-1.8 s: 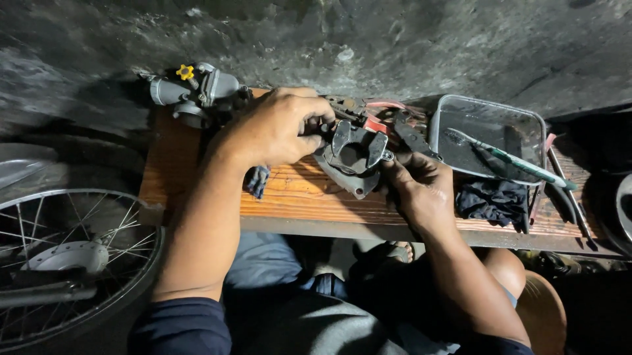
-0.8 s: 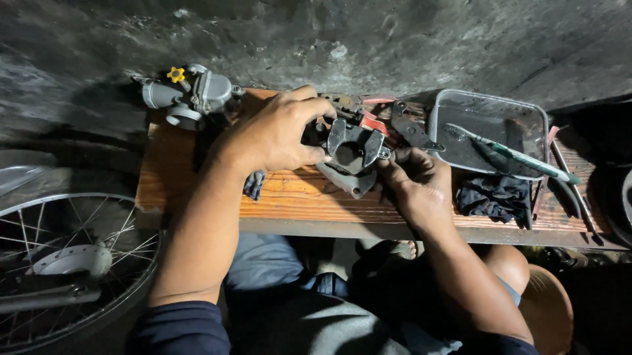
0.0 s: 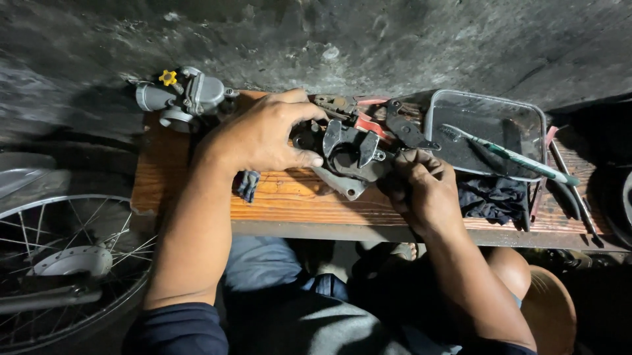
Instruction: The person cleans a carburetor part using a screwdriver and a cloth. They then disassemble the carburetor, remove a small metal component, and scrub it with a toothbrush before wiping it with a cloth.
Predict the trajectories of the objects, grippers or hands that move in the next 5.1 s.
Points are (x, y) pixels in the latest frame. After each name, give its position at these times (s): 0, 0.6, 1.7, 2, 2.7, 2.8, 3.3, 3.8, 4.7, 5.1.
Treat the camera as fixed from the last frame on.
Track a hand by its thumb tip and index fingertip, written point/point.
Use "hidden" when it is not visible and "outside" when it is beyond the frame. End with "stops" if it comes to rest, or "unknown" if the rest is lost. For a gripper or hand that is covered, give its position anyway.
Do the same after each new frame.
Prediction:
metal brake caliper body: (346, 148) (357, 148) (363, 154) (364, 151) (359, 150) (356, 150) stops
curved metal bracket with pins: (338, 182) hidden (361, 191) (361, 186) (353, 182) (351, 182) (349, 182) (349, 182) (344, 182) (342, 181)
worn brake pad: (364, 171) (381, 184) (399, 171) (417, 161) (425, 156) (424, 155) (422, 156) (434, 152) stops
left hand: (317, 163)/(321, 122) (360, 199)/(368, 152) (387, 188)/(383, 150) (389, 161)/(386, 137) (362, 112)/(360, 102) (356, 111)/(355, 103) (345, 96)/(346, 96) (313, 121)/(314, 117) (339, 132)/(328, 134) (341, 127)/(331, 126)
right hand: (401, 157)/(396, 168) (426, 174)/(422, 182) (415, 179)/(419, 162) (427, 177)/(422, 184) (441, 176)/(447, 180) (442, 175)/(451, 184) (445, 176)/(458, 185) (390, 191)/(398, 164) (379, 149)/(372, 153) (380, 151)/(377, 153)

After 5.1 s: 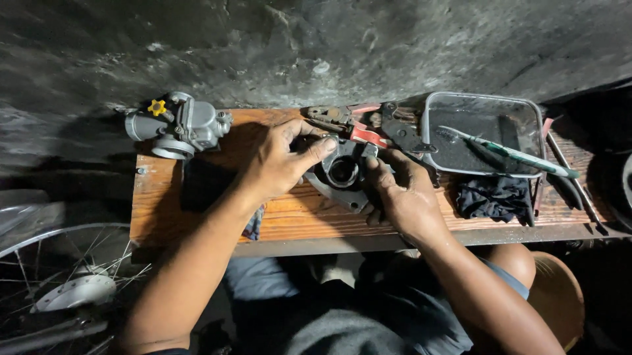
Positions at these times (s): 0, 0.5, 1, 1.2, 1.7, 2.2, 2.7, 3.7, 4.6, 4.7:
metal brake caliper body: (345, 165) (346, 165) (345, 162) (345, 162) (346, 161) (345, 162) (344, 160) (353, 155) (409, 140) (409, 140)
curved metal bracket with pins: (337, 195) (339, 196) (338, 195) (338, 195) (338, 195) (338, 194) (338, 193) (340, 207) (481, 100) (492, 105)
left hand: (332, 140)/(322, 138) (336, 140)/(324, 140) (338, 138)/(325, 138) (334, 138)/(322, 138) (334, 136)/(322, 137) (332, 137)/(320, 137) (332, 135)/(319, 137) (344, 173)/(333, 152) (481, 87)/(476, 84) (491, 86)/(485, 88)
right hand: (373, 161)/(370, 162) (374, 163)/(369, 163) (371, 160)/(367, 161) (372, 159)/(367, 160) (373, 159)/(368, 160) (373, 157)/(368, 157) (372, 156)/(366, 159) (364, 213)/(377, 169) (466, 144)/(464, 145) (473, 149)/(472, 150)

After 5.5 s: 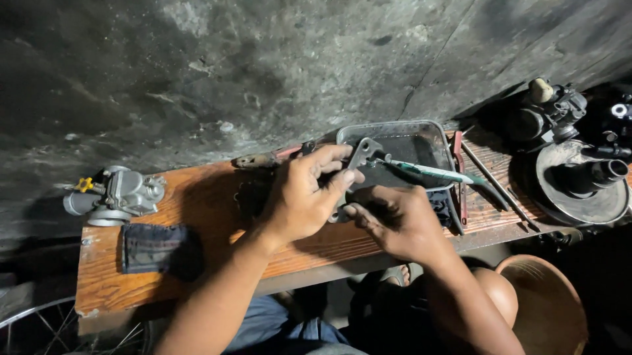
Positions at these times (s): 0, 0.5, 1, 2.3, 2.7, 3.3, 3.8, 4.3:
curved metal bracket with pins: (354, 173) (366, 170) (387, 186) (343, 168) (337, 171) (343, 176) (349, 184) (351, 185)
green and white toothbrush: (432, 172) (429, 169) (420, 167) (448, 136) (446, 140) (430, 151) (443, 149) (441, 147)
left hand: (356, 175)/(359, 153) (362, 195)/(360, 163) (374, 209)/(377, 179) (341, 148)/(352, 139) (339, 149)/(340, 146) (345, 155)/(348, 148) (354, 155)/(359, 156) (354, 155)/(359, 158)
right hand: (356, 212)/(358, 212) (435, 164)/(444, 159) (417, 178)/(421, 154) (468, 154)/(478, 139) (467, 150)/(476, 138) (451, 160)/(461, 141) (457, 155)/(475, 138) (456, 155)/(474, 137)

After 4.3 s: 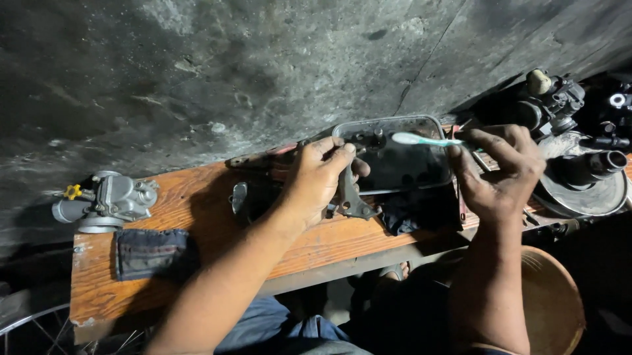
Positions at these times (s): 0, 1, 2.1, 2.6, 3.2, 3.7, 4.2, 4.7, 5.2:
curved metal bracket with pins: (348, 180) (352, 184) (350, 183) (360, 173) (387, 149) (388, 150) (366, 131) (355, 130) (350, 138)
green and white toothbrush: (437, 142) (427, 145) (418, 147) (464, 133) (426, 155) (460, 151) (418, 152) (442, 147) (460, 146)
left hand: (350, 150)/(355, 153) (353, 152)/(359, 155) (351, 153)/(357, 157) (360, 166)/(370, 150) (364, 163)/(378, 141) (365, 162)/(378, 141) (357, 146)/(356, 122) (349, 143)/(350, 118) (344, 138)/(344, 122)
right hand: (452, 148)/(469, 131) (444, 153)/(458, 134) (432, 152)/(449, 130) (478, 140)/(483, 128) (439, 160)/(450, 139) (476, 153)/(485, 137) (446, 162)/(459, 141) (458, 152)/(474, 137) (474, 150)/(501, 138)

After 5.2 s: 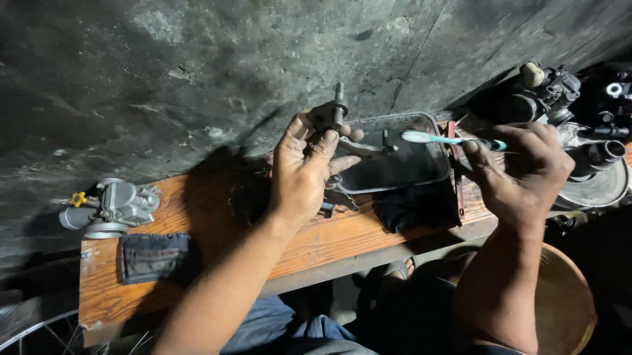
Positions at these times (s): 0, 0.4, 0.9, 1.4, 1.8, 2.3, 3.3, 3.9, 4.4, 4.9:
curved metal bracket with pins: (341, 136) (362, 143) (367, 150) (368, 153) (378, 166) (365, 150) (378, 159) (363, 163) (349, 133) (358, 148)
green and white toothbrush: (453, 140) (434, 147) (433, 141) (432, 138) (432, 140) (449, 128) (450, 121) (411, 157) (451, 143) (431, 148)
left hand: (335, 137)/(334, 121) (354, 158)/(356, 134) (356, 161)/(359, 139) (361, 162)/(361, 141) (364, 164)/(374, 152) (387, 199)/(401, 186) (360, 174)/(389, 164) (342, 183)/(364, 154) (328, 156)/(341, 145) (328, 159)/(343, 145)
right hand: (468, 144)/(494, 130) (446, 152)/(463, 137) (447, 144)/(463, 134) (446, 142)/(461, 131) (445, 143)/(458, 131) (462, 129)/(485, 124) (465, 125)/(476, 122) (423, 162)/(439, 150) (463, 144)/(484, 132) (444, 151)/(463, 136)

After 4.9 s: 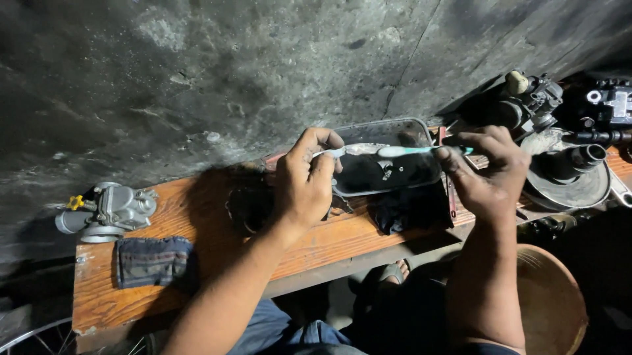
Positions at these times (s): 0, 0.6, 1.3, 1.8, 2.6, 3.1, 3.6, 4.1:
curved metal bracket with pins: (354, 150) (346, 144) (349, 143) (345, 139) (349, 141) (345, 136) (348, 136) (357, 147)
green and white toothbrush: (425, 150) (437, 147) (413, 151) (451, 151) (450, 153) (451, 146) (438, 153) (424, 158)
left hand: (325, 161)/(339, 147) (322, 156)/(330, 148) (324, 151)/(333, 152) (314, 153)/(325, 146) (319, 149)/(328, 144) (315, 146)/(328, 137) (325, 159)/(343, 144) (332, 157)/(349, 149)
right hand: (437, 152)/(456, 137) (450, 148)/(465, 135) (424, 150)/(435, 145) (463, 149)/(475, 143) (460, 153)/(474, 136) (462, 148)/(479, 132) (448, 152)/(464, 140) (439, 159)/(455, 145)

